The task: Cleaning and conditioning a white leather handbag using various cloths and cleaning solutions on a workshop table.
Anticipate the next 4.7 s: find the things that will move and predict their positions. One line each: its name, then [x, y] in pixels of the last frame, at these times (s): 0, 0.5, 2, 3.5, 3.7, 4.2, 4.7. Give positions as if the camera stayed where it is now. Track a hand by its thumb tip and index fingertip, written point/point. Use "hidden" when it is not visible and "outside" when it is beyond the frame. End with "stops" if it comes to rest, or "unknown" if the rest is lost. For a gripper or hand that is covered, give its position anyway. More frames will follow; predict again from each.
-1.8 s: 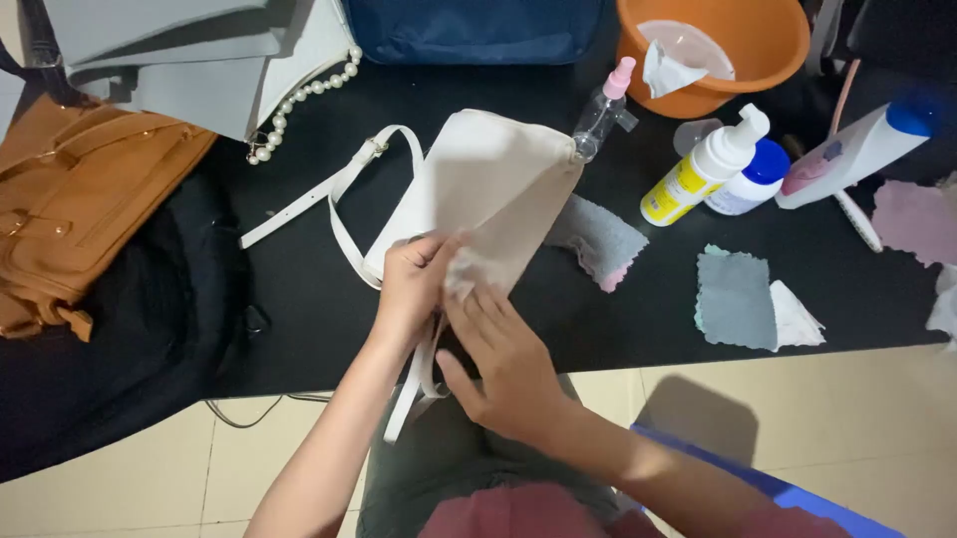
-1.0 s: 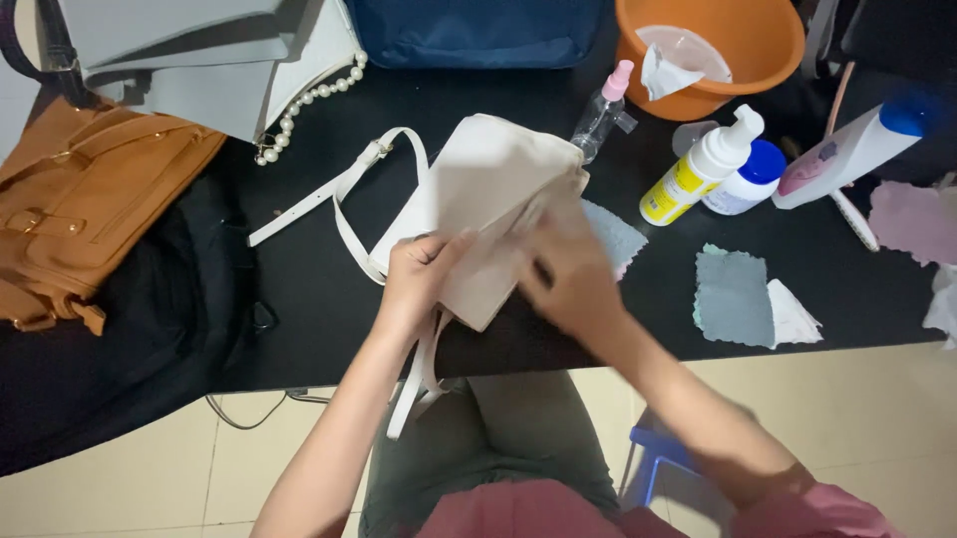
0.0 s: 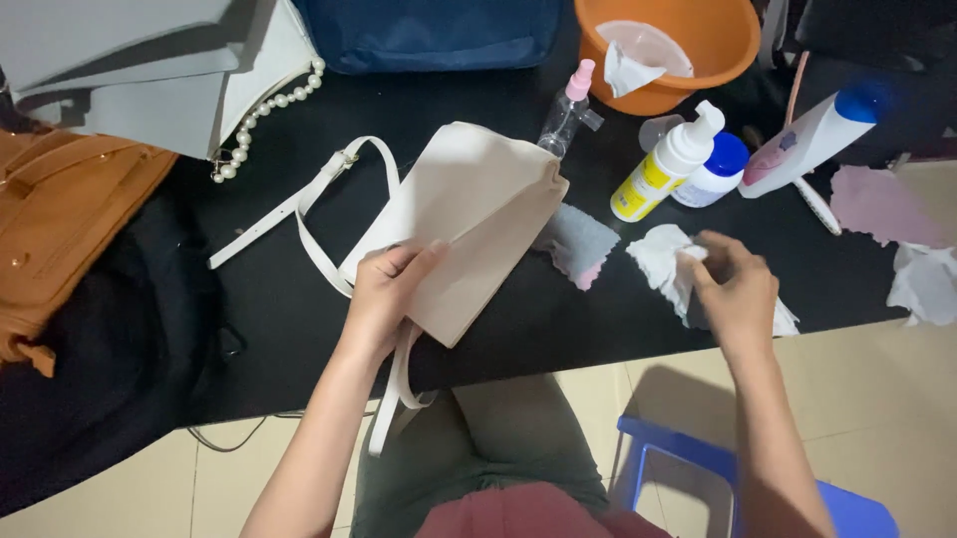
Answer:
grey and pink polishing cloth: [579, 244] hidden [444, 350] [551, 237] [458, 299] [456, 303] [553, 226]
left hand: [436, 249]/[442, 256] [431, 252]/[438, 254] [445, 251]/[449, 254] [473, 262]/[473, 265] stops
right hand: [682, 260]/[699, 236] [546, 238]/[539, 215] [467, 358]/[444, 358] [538, 237]/[536, 226] [461, 326]/[455, 319] [457, 327]/[453, 321] [540, 247]/[531, 236]

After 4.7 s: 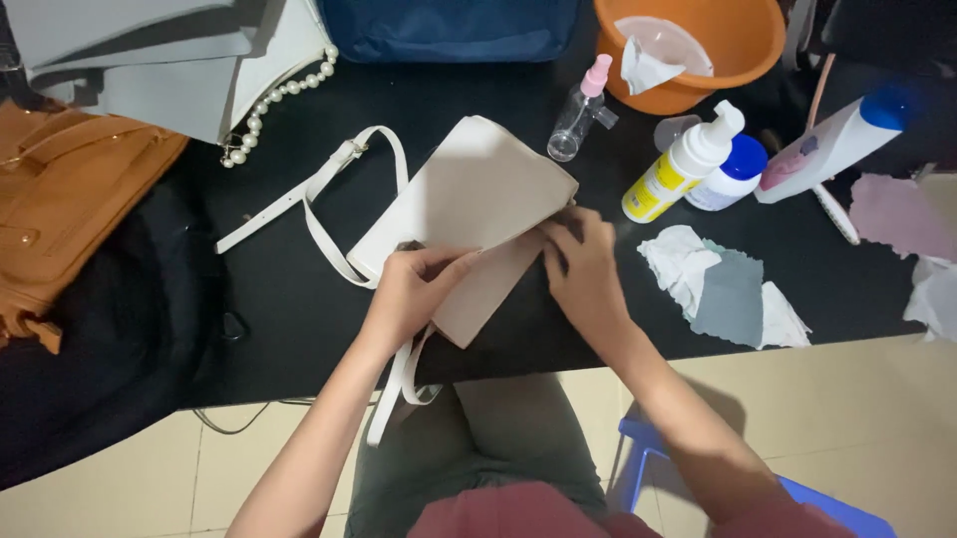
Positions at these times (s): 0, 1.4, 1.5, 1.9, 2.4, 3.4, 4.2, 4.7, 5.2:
white leather handbag: [464, 223] [470, 221] [467, 219] [468, 219] [464, 218] [461, 218] [461, 214] [452, 197] [454, 200]
grey and pink polishing cloth: [565, 221] [565, 217] [520, 249] [577, 206] [569, 204] [559, 206] [521, 221] [473, 232] [468, 253]
left hand: [477, 254]/[479, 252] [484, 252]/[481, 252] [487, 253]/[485, 251] [478, 253]/[478, 252] [478, 252]/[478, 250] [477, 250]/[479, 248] [452, 249]/[463, 256] [432, 234]/[449, 245] [459, 220]/[477, 236]
right hand: [550, 243]/[542, 231] [558, 239]/[556, 231] [522, 272]/[519, 271] [569, 235]/[569, 235] [547, 234]/[554, 236] [533, 224]/[535, 238] [509, 237]/[528, 211] [467, 269]/[465, 257] [424, 312]/[447, 271]

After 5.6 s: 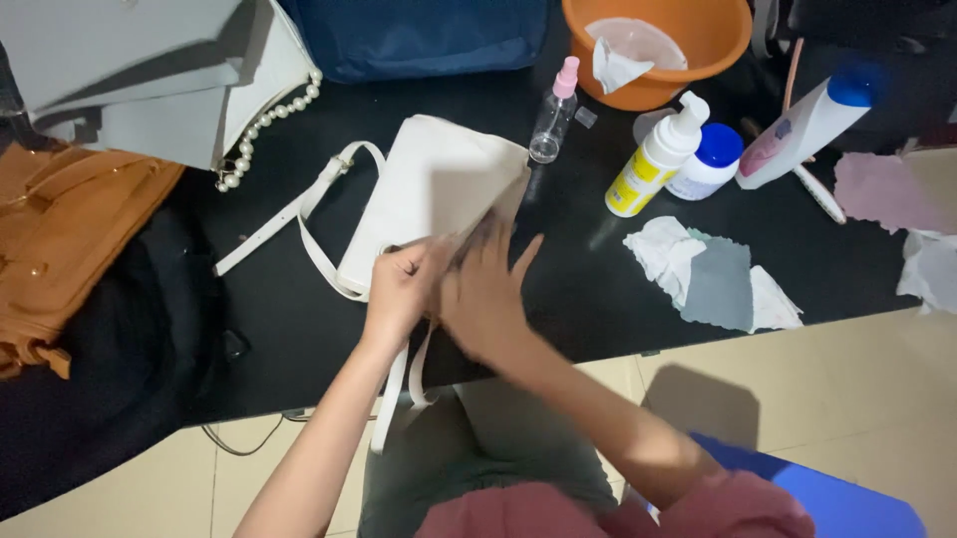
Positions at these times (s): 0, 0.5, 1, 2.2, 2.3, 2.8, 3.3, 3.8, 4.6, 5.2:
grey and pink polishing cloth: [481, 232] [478, 248] [458, 278] [561, 277] [565, 275] [588, 236] [576, 225] [581, 257] [580, 176] [520, 216]
left hand: [443, 245]/[448, 274] [438, 239]/[445, 276] [445, 242]/[459, 244] [472, 268]/[460, 243] [471, 268]/[461, 246] [467, 266]/[461, 244] [464, 262]/[459, 242] [464, 262]/[459, 246] [453, 253]/[458, 241] [456, 250]/[462, 241]
right hand: [449, 276]/[476, 228] [436, 291]/[483, 202] [403, 357]/[449, 284] [576, 269]/[567, 241] [579, 280]/[573, 225] [610, 242]/[595, 257] [582, 237]/[586, 200] [572, 250]/[567, 207] [581, 191]/[592, 185] [489, 240]/[492, 205]

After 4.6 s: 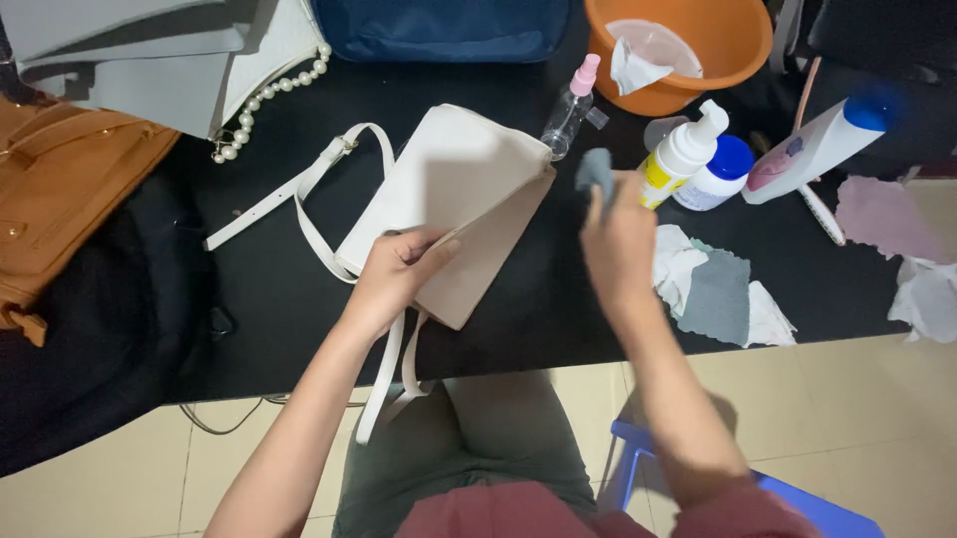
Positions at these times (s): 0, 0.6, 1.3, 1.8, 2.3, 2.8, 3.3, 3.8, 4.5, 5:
grey and pink polishing cloth: [595, 173] [529, 209] [519, 212] [457, 288] [621, 183] [471, 231] [459, 307] [524, 219] [489, 279] [514, 227]
yellow and white foam pump bottle: [676, 160] [676, 160] [676, 160] [676, 160] [690, 160] [701, 170] stops
left hand: [462, 241]/[466, 229] [465, 238]/[470, 230] [469, 236]/[473, 228] [463, 237]/[475, 234] [457, 239]/[468, 245] [449, 235]/[462, 239] [449, 234]/[465, 250] [449, 234]/[459, 249] [461, 239]/[474, 251] [469, 247]/[477, 242]
right hand: [595, 188]/[607, 184] [496, 231]/[501, 196] [504, 256]/[497, 212] [438, 333]/[443, 282] [631, 182]/[646, 166] [463, 261]/[470, 214] [484, 340]/[450, 315] [554, 239]/[521, 217] [516, 314]/[487, 288] [494, 259]/[504, 227]

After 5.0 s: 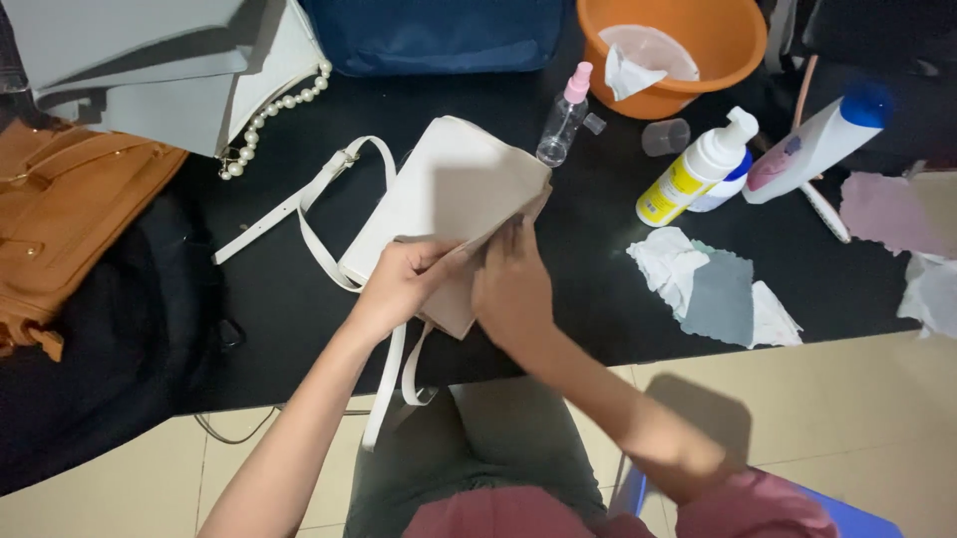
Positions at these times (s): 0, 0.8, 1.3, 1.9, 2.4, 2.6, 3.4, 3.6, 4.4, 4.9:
grey and pink polishing cloth: [508, 232] hidden hidden hidden hidden [456, 301] [570, 286] stops
small white wipe: [628, 75] [628, 75] [628, 75] [628, 75] [628, 75] [628, 75] [628, 75] [629, 70] outside [659, 44]
right hand: [490, 264]/[499, 232] [472, 289]/[475, 252] [512, 250]/[516, 200] [505, 242]/[509, 202] [520, 246]/[519, 201] [461, 352]/[446, 309] [682, 37]/[700, 35] [619, 79]/[625, 63] outside [662, 41]/[693, 39]

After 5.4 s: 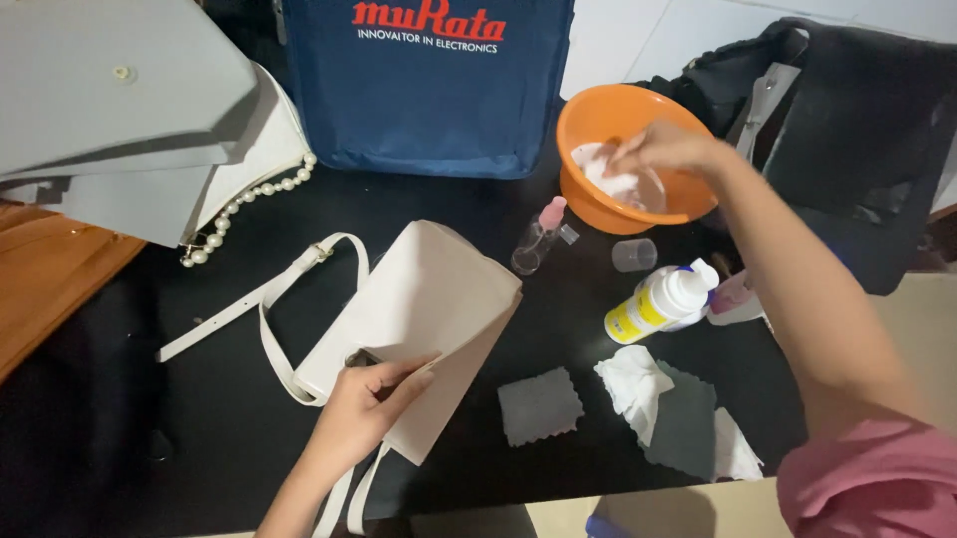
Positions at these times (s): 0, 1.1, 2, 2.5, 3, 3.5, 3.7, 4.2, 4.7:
small white wipe: [613, 175] [676, 150] [675, 131] [675, 118] [562, 339] [540, 387] [545, 397] [526, 347] [529, 352]
right hand: [607, 169]/[604, 173] [696, 63]/[680, 107] [672, 101]/[660, 116] [674, 118]/[665, 114] [554, 330]/[554, 297] [512, 342]/[505, 318] [530, 318]/[511, 323] [525, 349]/[547, 301] [523, 326]/[517, 327]

